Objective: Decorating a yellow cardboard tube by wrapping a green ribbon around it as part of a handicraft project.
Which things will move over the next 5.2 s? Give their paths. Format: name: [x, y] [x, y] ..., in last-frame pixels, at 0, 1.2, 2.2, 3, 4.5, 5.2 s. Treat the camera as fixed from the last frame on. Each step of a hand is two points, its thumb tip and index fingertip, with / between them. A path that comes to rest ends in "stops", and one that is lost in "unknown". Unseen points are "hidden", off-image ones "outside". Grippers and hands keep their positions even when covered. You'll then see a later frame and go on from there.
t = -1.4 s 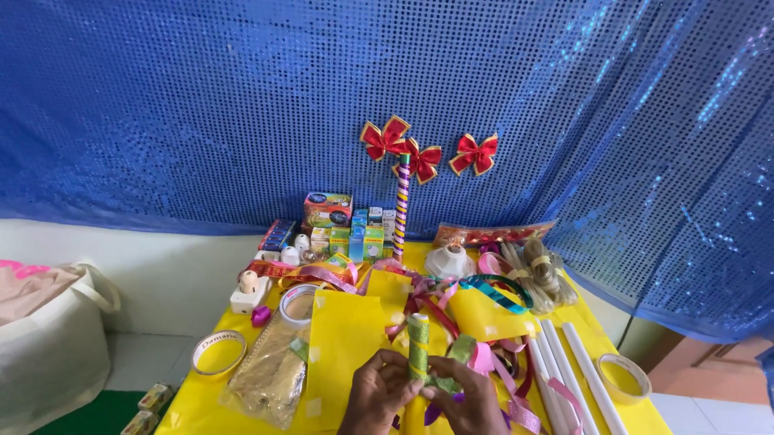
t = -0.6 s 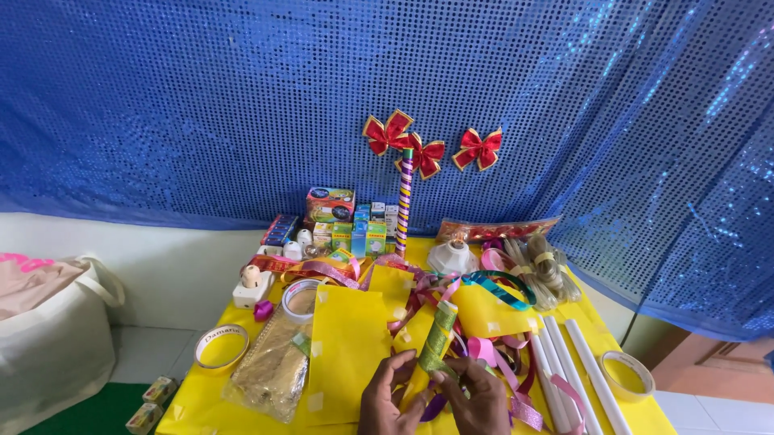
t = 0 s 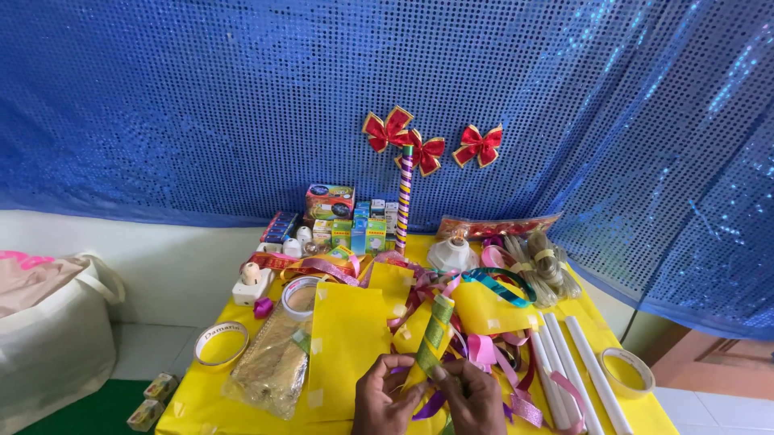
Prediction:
yellow cardboard tube: [422, 367] [433, 373] [439, 375] [422, 366] [413, 382] [413, 380]
green glitter ribbon: [434, 338] [444, 346] [451, 348] [427, 353] [417, 366] [415, 370]
left hand: [430, 384]/[417, 365] [436, 395]/[419, 370] [447, 397]/[436, 378] [424, 377]/[423, 359] [410, 381]/[419, 374] [416, 387]/[415, 375]
right hand: [432, 371]/[429, 378] [440, 370]/[434, 355] [445, 368]/[441, 357] [437, 374]/[433, 386] [427, 384]/[430, 396] [429, 382]/[438, 401]

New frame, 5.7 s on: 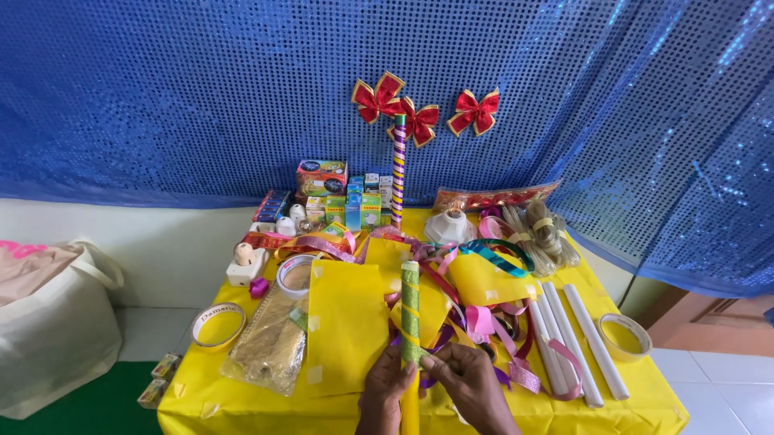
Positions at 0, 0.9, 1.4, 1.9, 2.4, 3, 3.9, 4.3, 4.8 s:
yellow cardboard tube: [410, 352] [412, 344] [414, 340] [410, 339] [407, 336] [405, 333] [403, 333] [388, 310] [389, 307]
green glitter ribbon: [411, 344] [413, 327] [414, 326] [410, 327] [406, 325] [405, 328] [401, 328] [386, 305] [390, 309]
left hand: [415, 366]/[415, 355] [423, 364]/[415, 338] [416, 360]/[412, 343] [396, 345]/[415, 334] [398, 341]/[410, 333] [403, 342]/[415, 343] [407, 343]/[416, 329] [388, 309]/[406, 301] [407, 323]/[407, 300]
right hand: [420, 360]/[423, 376] [423, 356]/[431, 371] [428, 359]/[436, 370] [429, 356]/[431, 365] [432, 356]/[433, 365] [424, 364]/[432, 377] [423, 363]/[427, 372] [425, 359]/[425, 362] [416, 364]/[421, 350]

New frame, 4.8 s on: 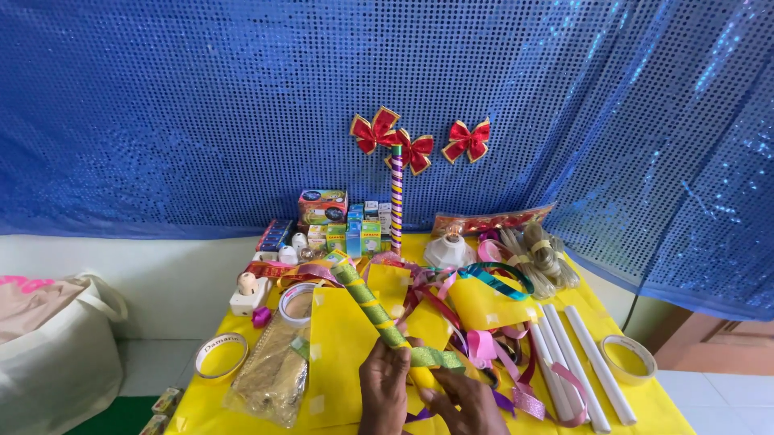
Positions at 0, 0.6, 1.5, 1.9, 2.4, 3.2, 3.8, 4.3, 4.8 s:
yellow cardboard tube: [389, 332] [376, 334] [377, 323] [369, 298] [390, 295] [407, 342] [405, 308] [390, 303] [394, 307]
green glitter ribbon: [391, 335] [380, 338] [378, 323] [369, 298] [392, 297] [412, 346] [410, 309] [394, 302] [396, 307]
left hand: [407, 348]/[407, 326] [402, 344]/[399, 326] [403, 318]/[407, 316] [387, 293]/[393, 295] [421, 295]/[418, 293] [435, 353]/[438, 339] [428, 312]/[423, 302] [402, 299]/[404, 291] [401, 301]/[405, 297]
right hand: [418, 390]/[423, 376] [418, 390]/[432, 360] [424, 373]/[423, 368] [493, 349]/[488, 349] [421, 348]/[434, 308] [444, 340]/[447, 329] [422, 349]/[419, 358] [439, 352]/[420, 356] [452, 351]/[431, 359]

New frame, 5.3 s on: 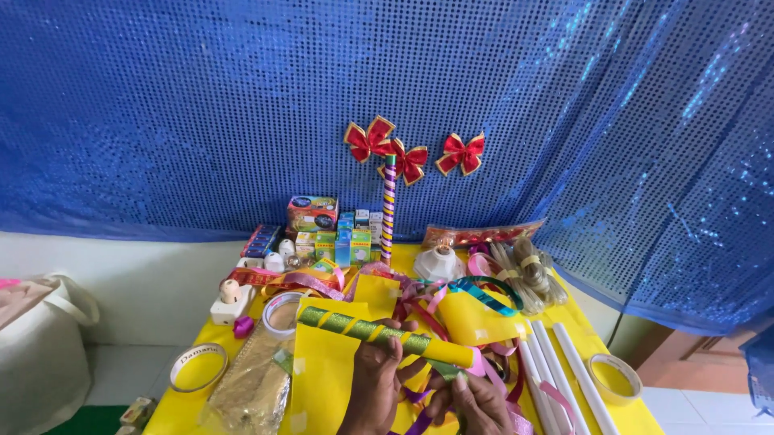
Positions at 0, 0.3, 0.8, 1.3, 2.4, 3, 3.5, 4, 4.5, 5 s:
yellow cardboard tube: [386, 337] [385, 343] [380, 341] [383, 349] [376, 342] [378, 342] [390, 332] [389, 327] [378, 335] [351, 339]
green glitter ribbon: [388, 337] [389, 344] [385, 342] [389, 350] [378, 342] [382, 344] [396, 334] [395, 331] [382, 335] [356, 341]
left hand: [398, 334]/[399, 330] [399, 344]/[400, 337] [397, 342]/[395, 333] [399, 350]/[399, 343] [392, 339]/[391, 332] [402, 345]/[400, 334] [434, 361]/[417, 333] [442, 359]/[430, 334] [423, 352]/[407, 329] [399, 348]/[389, 331]
right hand: [459, 377]/[429, 381] [461, 380]/[428, 383] [466, 379]/[435, 383] [482, 376]/[452, 361] [437, 379]/[439, 349] [430, 372]/[426, 359] [454, 360]/[445, 346] [455, 360]/[448, 355] [457, 372]/[458, 342] [445, 393]/[441, 384]

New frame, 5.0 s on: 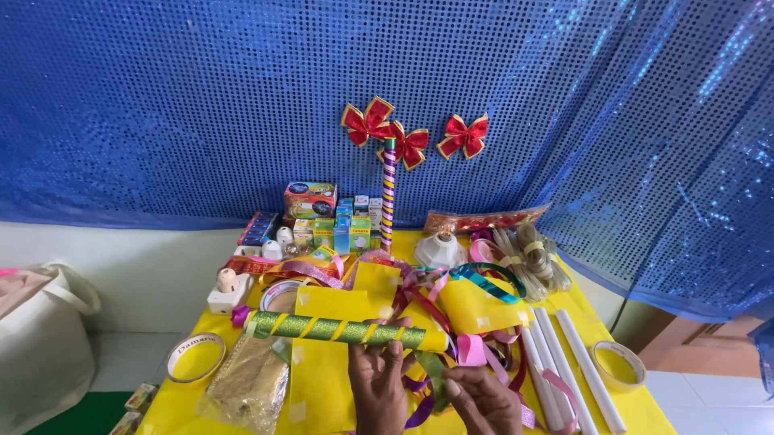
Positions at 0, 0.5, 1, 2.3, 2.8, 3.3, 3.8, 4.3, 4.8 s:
yellow cardboard tube: [347, 331] [365, 340] [371, 342] [371, 356] [355, 339] [364, 340] [350, 344] [343, 348] [364, 342]
green glitter ribbon: [352, 332] [369, 341] [370, 342] [371, 356] [356, 339] [363, 340] [350, 345] [343, 348] [367, 343]
left hand: [396, 340]/[386, 322] [404, 358]/[392, 331] [410, 368]/[387, 326] [416, 379]/[398, 362] [401, 360]/[383, 328] [413, 359]/[390, 327] [392, 353]/[383, 335] [384, 353]/[378, 337] [408, 360]/[398, 337]
right hand: [445, 385]/[441, 376] [498, 375]/[466, 352] [496, 371]/[476, 338] [470, 375]/[463, 369] [434, 385]/[427, 385] [443, 382]/[438, 382] [445, 380]/[429, 384] [446, 378]/[426, 389] [444, 381]/[433, 374]

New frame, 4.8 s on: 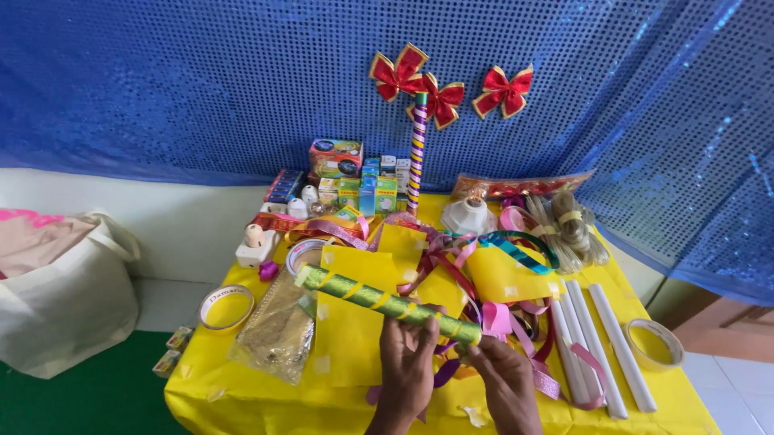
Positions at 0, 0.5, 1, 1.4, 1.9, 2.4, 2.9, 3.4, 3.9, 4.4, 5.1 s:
yellow cardboard tube: [389, 304] [406, 304] [420, 307] [468, 318] [484, 335] [481, 337] [475, 332] [447, 314] [424, 316] [383, 306] [409, 318]
green glitter ribbon: [392, 306] [411, 308] [425, 313] [468, 318] [486, 334] [482, 336] [477, 331] [447, 314] [426, 318] [383, 306] [409, 318]
left hand: [433, 325]/[424, 302] [447, 328]/[443, 324] [455, 336]/[447, 328] [481, 355]/[466, 343] [484, 369]/[473, 352] [482, 369]/[474, 352] [478, 366]/[471, 356] [459, 350]/[459, 331] [449, 341]/[444, 319] [410, 317]/[399, 295] [438, 332]/[436, 342]
right hand: [468, 348]/[457, 340] [500, 346]/[493, 328] [497, 348]/[488, 329] [503, 338]/[494, 318] [517, 309]/[523, 303] [531, 315]/[522, 307] [526, 327]/[509, 316] [473, 332]/[472, 319] [473, 336]/[463, 326] [471, 342]/[460, 333] [497, 335]/[489, 324]

